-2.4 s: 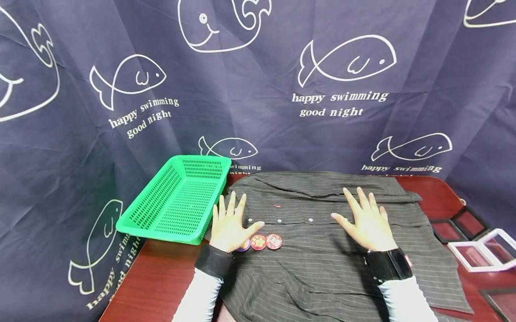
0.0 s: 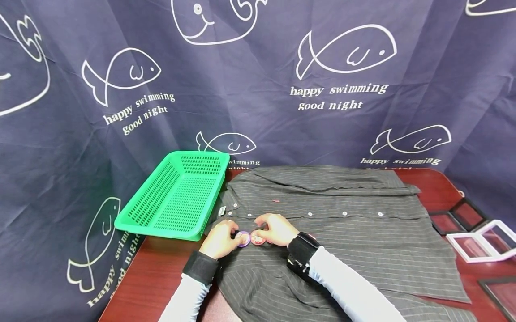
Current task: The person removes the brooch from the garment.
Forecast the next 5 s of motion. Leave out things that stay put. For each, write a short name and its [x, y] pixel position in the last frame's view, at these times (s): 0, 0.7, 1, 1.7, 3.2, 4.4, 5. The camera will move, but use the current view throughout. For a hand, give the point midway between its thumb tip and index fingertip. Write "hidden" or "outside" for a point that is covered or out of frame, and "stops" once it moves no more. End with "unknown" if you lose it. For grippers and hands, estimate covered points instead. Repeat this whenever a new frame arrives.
right hand: [259, 229] [253, 235] [251, 237] [251, 239] [253, 236] [249, 240] [252, 242]

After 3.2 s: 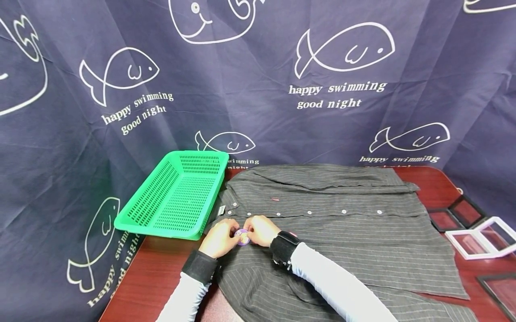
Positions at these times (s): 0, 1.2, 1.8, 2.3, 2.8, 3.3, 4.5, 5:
round purple and yellow pin badge: [242, 237] [241, 237] [240, 240] [242, 241] [242, 242] [243, 247] [242, 251] [242, 251]
left hand: [244, 235] [242, 243] [244, 244] [245, 243] [245, 245] [246, 244] [247, 250] [247, 250]
right hand: [252, 235] [249, 238] [252, 241] [253, 241] [251, 243] [251, 248] stops

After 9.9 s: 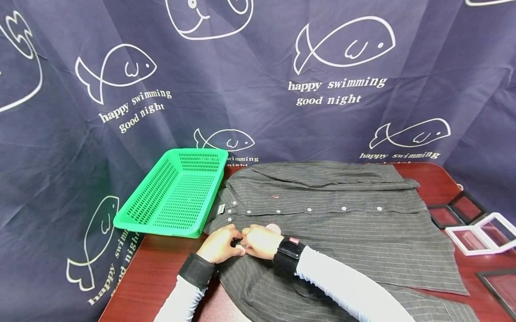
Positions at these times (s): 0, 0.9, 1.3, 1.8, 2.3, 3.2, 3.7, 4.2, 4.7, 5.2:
right hand: [248, 251] [253, 248] [252, 248] [253, 247] [253, 244] [253, 238] stops

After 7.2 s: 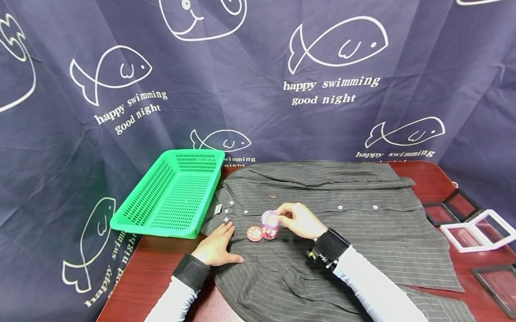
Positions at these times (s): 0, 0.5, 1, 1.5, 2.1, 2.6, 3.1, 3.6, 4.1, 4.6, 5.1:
round purple and yellow pin badge: [271, 219] [291, 209] [307, 198] [305, 199] [306, 197] [306, 194] [301, 199] [293, 206] stops
right hand: [282, 220] [303, 211] [318, 201] [317, 202] [319, 200] [318, 199] [314, 204] [305, 209] [304, 212] [305, 210] [308, 203]

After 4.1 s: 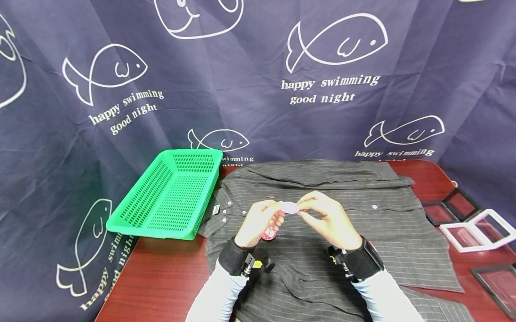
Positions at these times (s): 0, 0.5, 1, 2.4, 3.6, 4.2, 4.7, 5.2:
left hand: [288, 210] [286, 212] [288, 215] [291, 219] stops

